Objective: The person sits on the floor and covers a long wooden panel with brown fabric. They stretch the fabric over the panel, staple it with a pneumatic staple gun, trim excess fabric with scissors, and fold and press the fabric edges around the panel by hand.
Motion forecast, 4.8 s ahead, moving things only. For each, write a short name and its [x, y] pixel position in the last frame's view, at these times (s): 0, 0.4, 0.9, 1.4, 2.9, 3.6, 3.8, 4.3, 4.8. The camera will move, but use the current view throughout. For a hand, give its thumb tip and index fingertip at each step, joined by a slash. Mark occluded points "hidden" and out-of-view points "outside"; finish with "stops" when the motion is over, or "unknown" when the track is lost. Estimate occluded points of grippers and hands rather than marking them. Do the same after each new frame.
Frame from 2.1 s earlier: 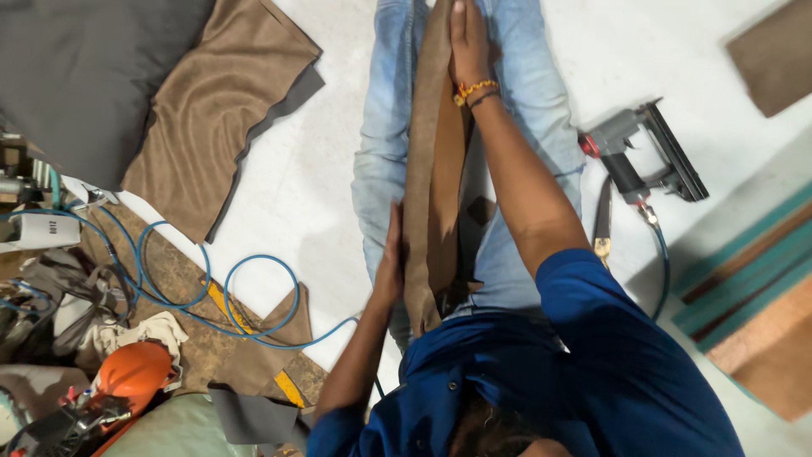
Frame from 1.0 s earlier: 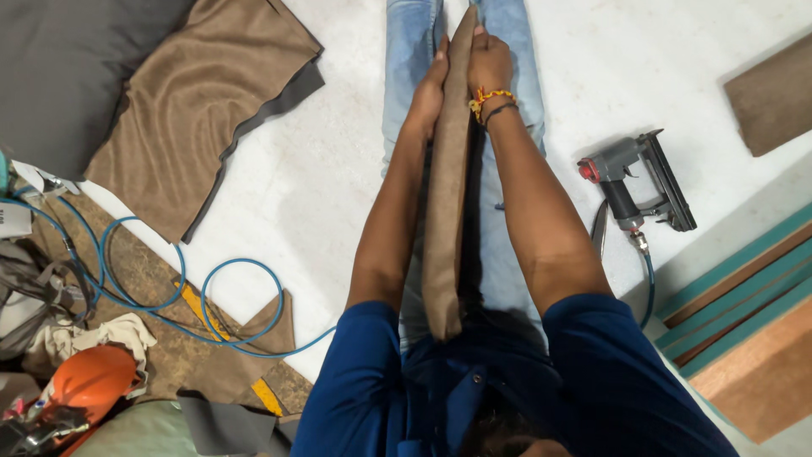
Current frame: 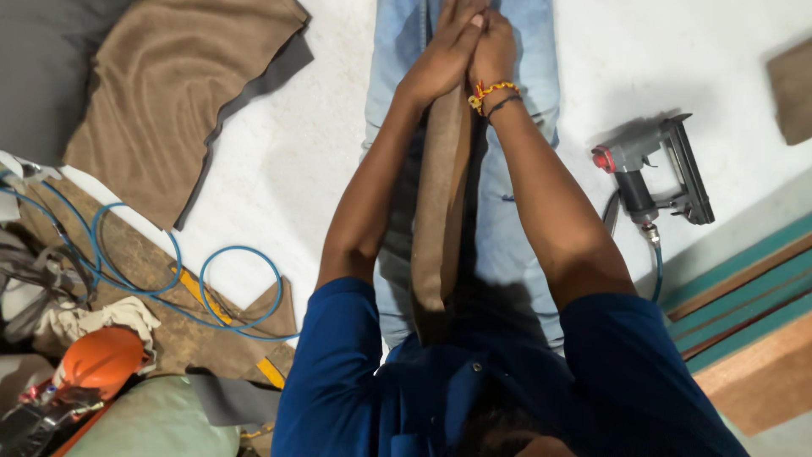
wooden panel wrapped in brown fabric: [443, 165] [438, 160] [432, 185] [430, 172] [435, 168] [437, 163] [438, 160] [432, 162] [444, 169]
grey and red pneumatic staple gun: [651, 170] [651, 170] [651, 170] [648, 164] [489, 35] [632, 80] [628, 93] stops
left hand: [486, 5]/outside outside [465, 31]/outside [437, 29]/outside [438, 41]/outside [407, 39]/[420, 18] [403, 67]/[428, 43] [406, 64]/[422, 33] [455, 73]/[442, 25]
right hand: outside outside outside/[449, 6] [594, 187]/[631, 175] [491, 46]/[517, 59] [592, 100]/[613, 71] [571, 81]/[579, 58] [439, 90]/[434, 53] [465, 82]/[452, 54]

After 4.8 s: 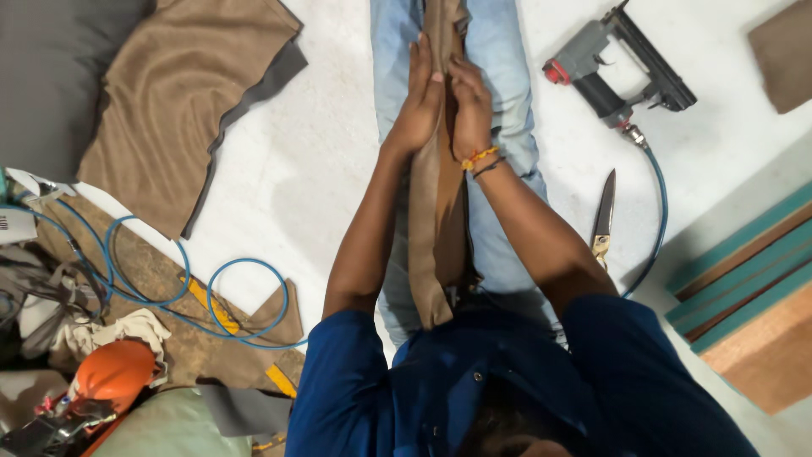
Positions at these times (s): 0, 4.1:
grey and red pneumatic staple gun: [614, 69] [571, 72]
left hand: [445, 64]/[429, 19] [430, 74]/[426, 60]
right hand: [455, 70]/[440, 45] [568, 66]/[576, 63]

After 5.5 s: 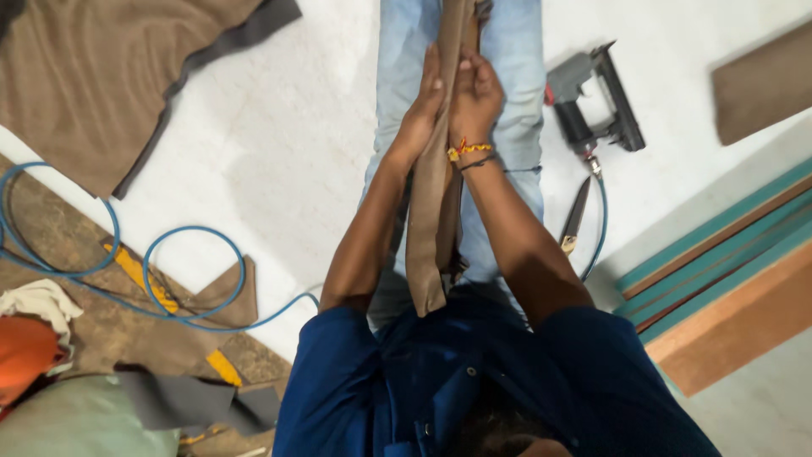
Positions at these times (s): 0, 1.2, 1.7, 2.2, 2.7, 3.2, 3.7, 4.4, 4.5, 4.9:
wooden panel wrapped in brown fabric: [440, 146] [428, 153] [424, 162] [423, 165] [432, 149] [440, 138] [435, 145] [439, 155] [434, 154] [427, 152]
grey and red pneumatic staple gun: [593, 102] [600, 101] [603, 100] [524, 76] [538, 65] [612, 94] [624, 113] stops
left hand: [442, 70]/[437, 34] [418, 70]/[415, 26] [424, 74]/[414, 39] [428, 80]/[422, 34] [436, 78]/[425, 15] [402, 89]/[422, 63] [400, 120]/[413, 90] [427, 134]/[421, 92] [415, 133]/[410, 92] [406, 141]/[398, 95]
right hand: [467, 46]/[461, 32] [549, 115]/[575, 108] [586, 109]/[592, 96] [513, 97]/[515, 95] [528, 67]/[528, 72] [577, 104]/[604, 72] [445, 135]/[442, 105] [448, 141]/[445, 126] [443, 141]/[440, 128] [432, 144]/[433, 133]

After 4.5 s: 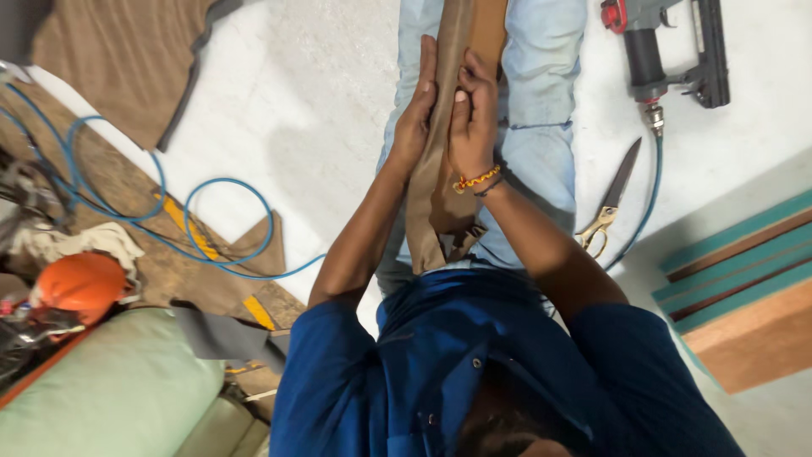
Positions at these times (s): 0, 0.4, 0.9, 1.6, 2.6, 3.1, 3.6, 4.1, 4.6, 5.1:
wooden panel wrapped in brown fabric: [453, 108] [446, 106] [456, 103] [470, 106] [454, 144] [454, 133] [451, 138] [447, 138] [446, 141] [450, 129]
grey and red pneumatic staple gun: [666, 38] [666, 38] [666, 38] [666, 38] [666, 38] [609, 51] [559, 62] [515, 72] [508, 77] [566, 63]
left hand: [432, 84]/[431, 37] [423, 93]/[417, 42] [448, 96]/[446, 43] [484, 110]/[459, 22] [453, 57]/[457, 54] [445, 55]/[448, 23] [439, 62]/[435, 30] [436, 70]/[428, 36] [438, 82]/[432, 34] [454, 73]/[431, 18]
right hand: [463, 93]/[460, 78] [451, 96]/[452, 83] [459, 94]/[457, 86] outside/[485, 17] [457, 33]/[457, 45] unknown

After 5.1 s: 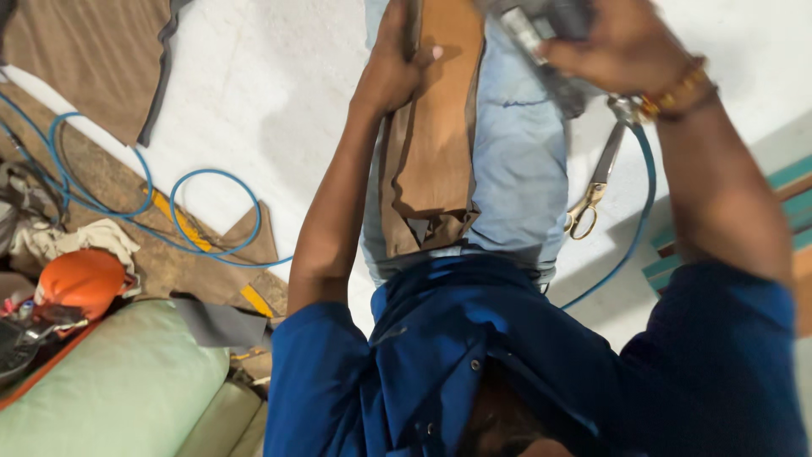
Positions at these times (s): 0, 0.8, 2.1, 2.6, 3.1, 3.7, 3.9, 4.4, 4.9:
wooden panel wrapped in brown fabric: [434, 108] [446, 76] [435, 98] [429, 96] [442, 116] [434, 121] [429, 124] [434, 122] [440, 120]
grey and red pneumatic staple gun: [546, 32] [632, 60] [632, 60] [632, 60] [665, 80] [635, 89] [498, 84] [489, 78] [681, 36]
left hand: [435, 48]/outside [398, 96]/[418, 55] [401, 88]/[402, 36] [412, 92]/[402, 45] [421, 94]/[410, 36] [406, 91]/[391, 39] [415, 92]/[393, 38] [424, 97]/[395, 45] [378, 164]/[409, 129]
right hand: [549, 60]/[547, 15] [463, 53]/[460, 64] [448, 103]/[451, 77] [433, 119]/[439, 99] [616, 72]/[656, 58] [637, 108]/[644, 93] [525, 120]/[530, 101] [508, 116]/[507, 88] [646, 69]/[683, 27]

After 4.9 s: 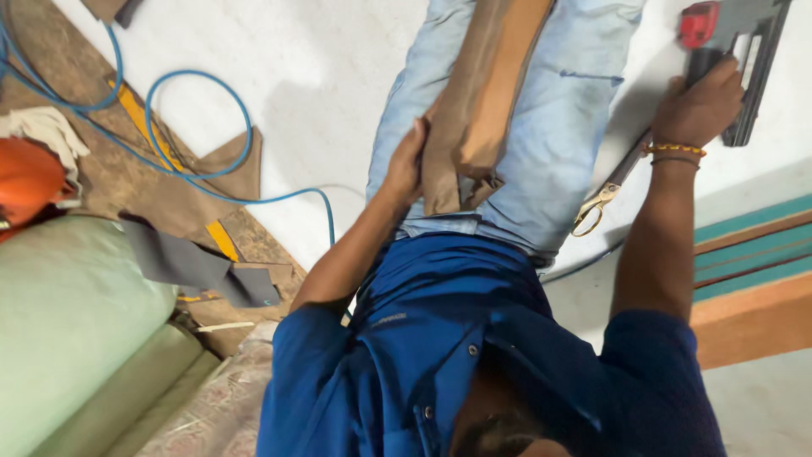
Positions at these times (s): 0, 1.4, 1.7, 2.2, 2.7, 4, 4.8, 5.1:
wooden panel wrapped in brown fabric: [488, 76] [488, 97] [489, 103] [478, 117] [487, 111] [478, 108] [482, 98] [478, 97]
grey and red pneumatic staple gun: [730, 53] [705, 122] [705, 122] [705, 122] [705, 122] hidden [521, 145] [544, 113]
left hand: [413, 108]/[448, 80] [473, 144]/[468, 77] [482, 147]/[483, 80] [473, 176]/[466, 85] [473, 108]/[478, 65] [452, 127]/[454, 77] [454, 143]/[458, 78] [461, 138]/[459, 69]
right hand: [682, 81]/[732, 46] [479, 107]/[482, 122] [498, 102]/[498, 107] [501, 98]/[495, 106] [508, 115]/[492, 121] unknown

